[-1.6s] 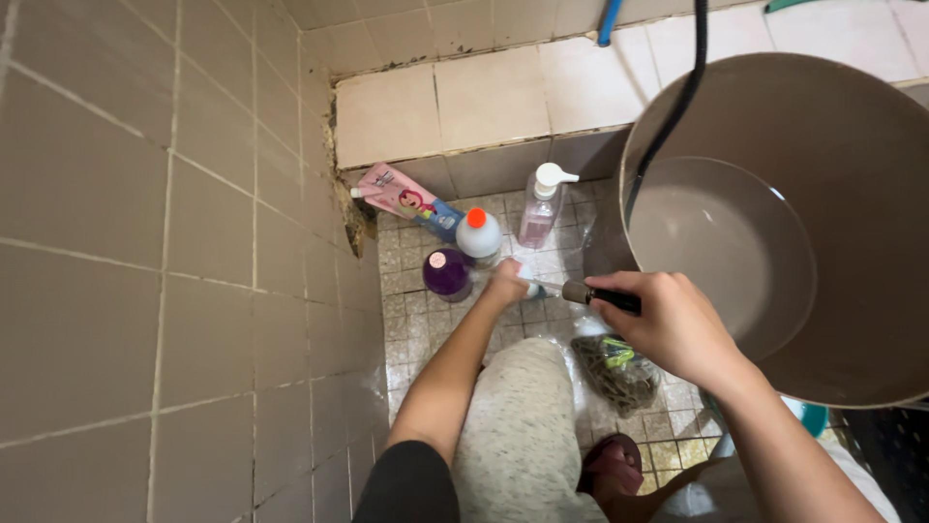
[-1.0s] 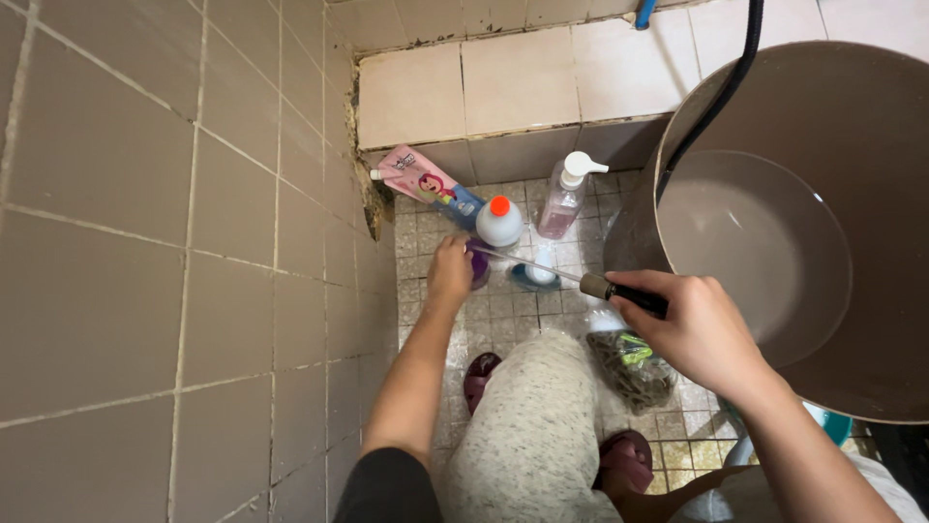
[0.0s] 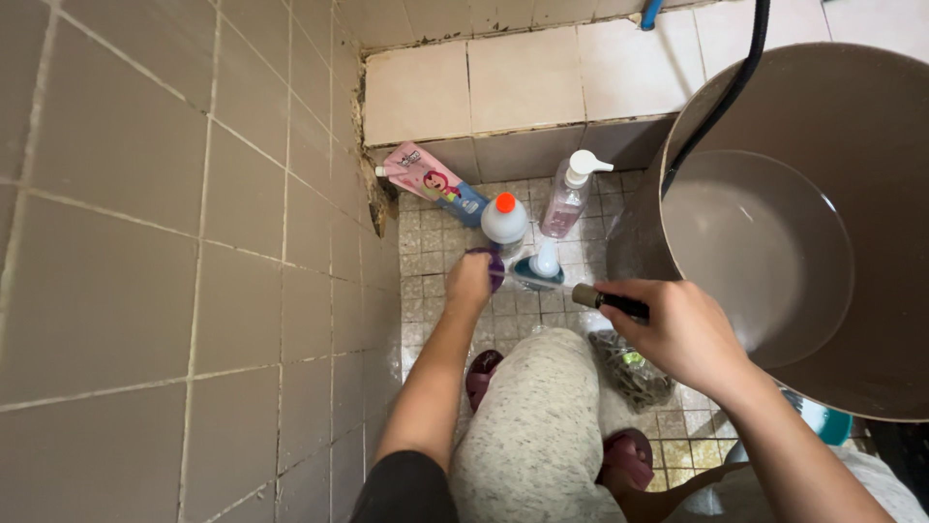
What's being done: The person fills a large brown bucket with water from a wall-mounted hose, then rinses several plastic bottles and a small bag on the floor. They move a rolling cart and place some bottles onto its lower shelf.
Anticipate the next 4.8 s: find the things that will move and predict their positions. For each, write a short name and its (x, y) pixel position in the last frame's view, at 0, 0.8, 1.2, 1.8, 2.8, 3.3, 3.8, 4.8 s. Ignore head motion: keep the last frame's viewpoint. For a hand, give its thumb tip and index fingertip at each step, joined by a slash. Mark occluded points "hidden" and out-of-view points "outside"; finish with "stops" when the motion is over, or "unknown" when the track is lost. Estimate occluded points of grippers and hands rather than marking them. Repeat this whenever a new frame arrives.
black hose with metal nozzle: (615, 302) (622, 278) (625, 284) (632, 268) (571, 208) (565, 215) (586, 228) (584, 236)
pink and blue refill pouch: (434, 182) (434, 182) (434, 182) (434, 182) (455, 200) (424, 173) (418, 191) (443, 206)
left hand: (489, 264)/(489, 266) (480, 272)/(485, 258) (483, 271)/(486, 258) (481, 217)/(474, 208) (451, 194)/(449, 191) (430, 198)/(429, 185) (417, 200)/(411, 190) (421, 189)/(421, 188)
right hand: (604, 312)/(597, 287) (610, 290)/(611, 257) (615, 295)/(616, 265) (615, 275)/(619, 243) (555, 214)/(560, 191) (550, 223)/(551, 197) (573, 239)/(570, 213) (570, 244)/(572, 222)

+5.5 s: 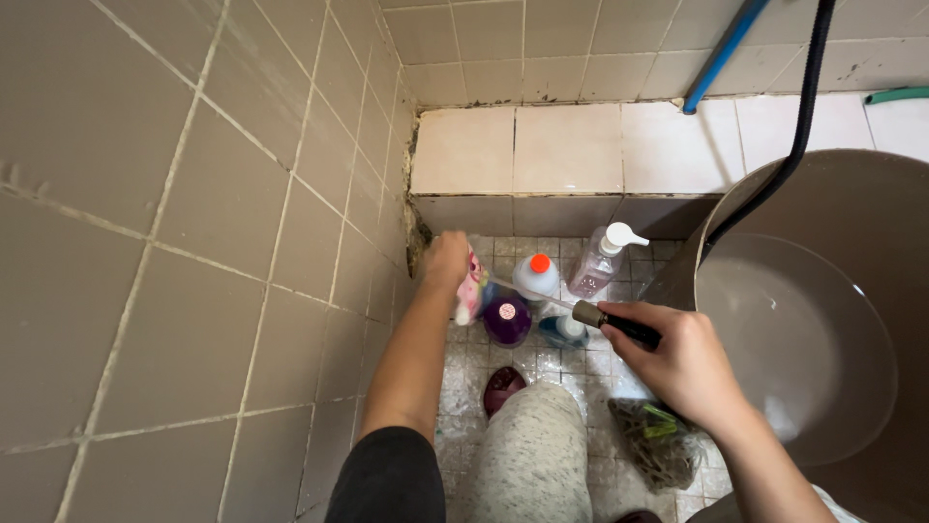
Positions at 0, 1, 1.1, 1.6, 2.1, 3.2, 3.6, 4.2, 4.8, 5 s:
black hose with metal nozzle: (621, 324) (626, 335) (624, 333) (615, 337) (638, 339) (678, 330) (686, 343) (723, 320) (733, 311) (726, 317)
left hand: (461, 243)/(461, 247) (457, 261)/(463, 274) (465, 290)/(458, 296) (466, 294)/(469, 296) (523, 314)/(526, 295) (593, 269)/(607, 254) (614, 287)/(619, 275) (615, 294)/(614, 281) (617, 284)/(614, 276) (684, 298)/(684, 309)
right hand: (607, 332)/(606, 307) (609, 343)/(602, 316) (606, 343)/(605, 318) (598, 346)/(596, 324) (633, 350)/(631, 335) (671, 336)/(673, 320) (679, 351)/(679, 335) (710, 321)/(717, 308) (722, 313)/(731, 298) (711, 312)/(719, 300)

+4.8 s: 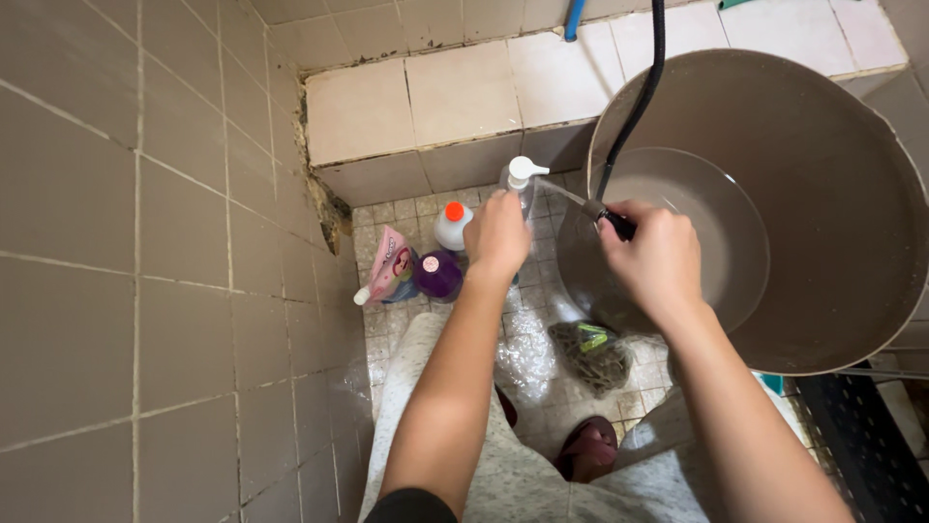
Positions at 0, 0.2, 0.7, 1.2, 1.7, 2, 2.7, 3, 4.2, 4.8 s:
black hose with metal nozzle: (614, 221) (609, 228) (543, 319) (555, 330) (555, 323) (557, 321) (562, 319) (563, 320) (529, 282) (522, 270)
left hand: (518, 220)/(515, 212) (579, 220)/(582, 230) (553, 302)/(556, 307) (562, 323)/(565, 330) (561, 317)/(566, 327) (565, 310)/(569, 320) (572, 311)/(573, 316) (574, 308)/(576, 318) (532, 256)/(547, 272) (517, 228)/(529, 241)
right hand: (604, 225)/(611, 209) (595, 226)/(602, 214) (551, 254)/(544, 246) (536, 273)/(532, 276) (530, 270)/(526, 273) (527, 254)/(533, 269) (521, 255)/(514, 259) (533, 257)/(529, 256) (537, 247)/(532, 265) (527, 248)/(526, 251)

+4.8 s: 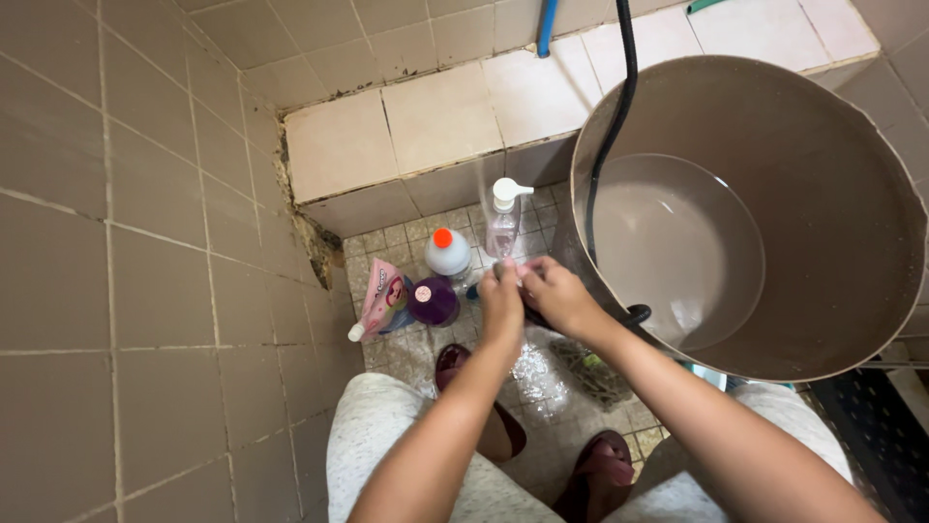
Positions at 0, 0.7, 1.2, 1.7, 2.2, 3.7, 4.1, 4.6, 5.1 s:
black hose with metal nozzle: (515, 291) (523, 276) (521, 275) (526, 276) (527, 276) (523, 279) (523, 283) stops
left hand: (507, 248)/(520, 259) (518, 236)/(523, 256) (505, 231)/(518, 250) (520, 230)/(527, 241) (527, 229)/(535, 238) (522, 239)/(526, 262) (521, 246)/(526, 263) stops
right hand: (518, 268)/(518, 271) (514, 292)/(515, 257) (512, 287)/(512, 252) (513, 285)/(516, 250) (513, 283)/(518, 254) (513, 289)/(516, 260) (513, 291)/(516, 271) (513, 293)/(516, 281) (516, 296)/(517, 283)

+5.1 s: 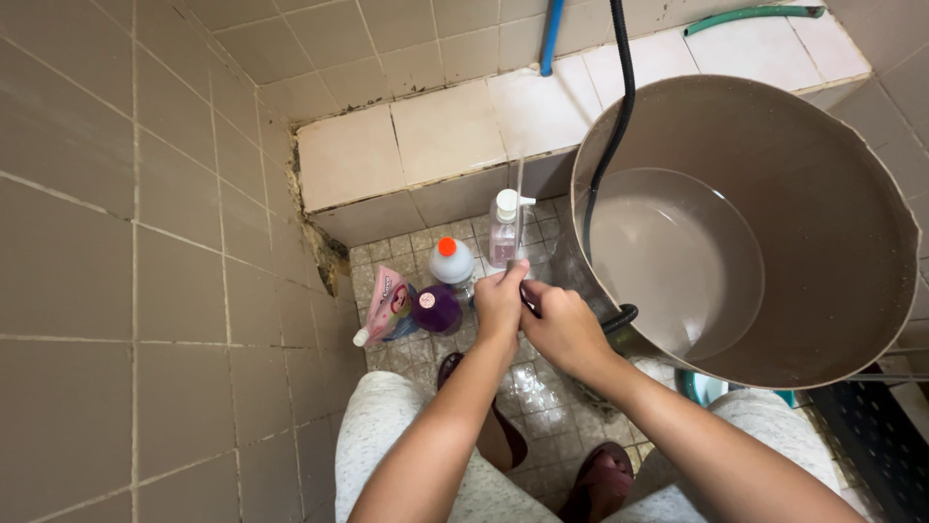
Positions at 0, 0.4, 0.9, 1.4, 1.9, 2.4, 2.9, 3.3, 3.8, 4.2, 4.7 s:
black hose with metal nozzle: (527, 298) (527, 300) (527, 291) (589, 231) (691, 177) (802, 157) (913, 171) (886, 206) (695, 268) (602, 202) (602, 202)
left hand: (523, 262)/(529, 280) (521, 266)/(528, 284) (516, 245)/(522, 267) (526, 229)/(545, 206) (528, 227)/(553, 212) (523, 234)/(549, 219) (527, 235)/(552, 226) (528, 235)/(551, 227) (526, 233)/(547, 228) (515, 223)/(535, 215) (518, 197)/(539, 192)
right hand: (520, 306)/(521, 293) (519, 307)/(522, 298) (514, 294)/(517, 260) (577, 227)/(583, 213) (698, 185)/(689, 183) (822, 153)/(800, 159) outside/(912, 182) (914, 185)/(892, 203) (696, 223)/(716, 221) (659, 190)/(669, 177) outside

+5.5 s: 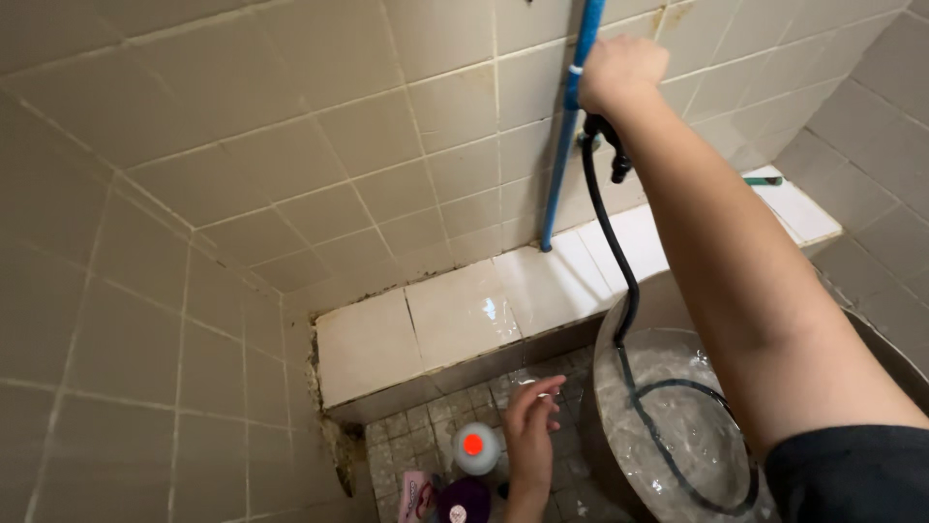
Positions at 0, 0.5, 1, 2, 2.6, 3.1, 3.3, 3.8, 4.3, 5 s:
black faucet valve: (602, 109) (598, 106) (602, 96) hidden hidden hidden hidden hidden (564, 111) (564, 111)
left hand: (547, 401)/(561, 382) (559, 405)/(574, 390) (577, 399)/(592, 388) outside outside outside outside outside outside outside
right hand: (602, 89)/(603, 80) (575, 105)/(608, 83) (598, 70)/(632, 48) outside outside outside outside outside outside outside

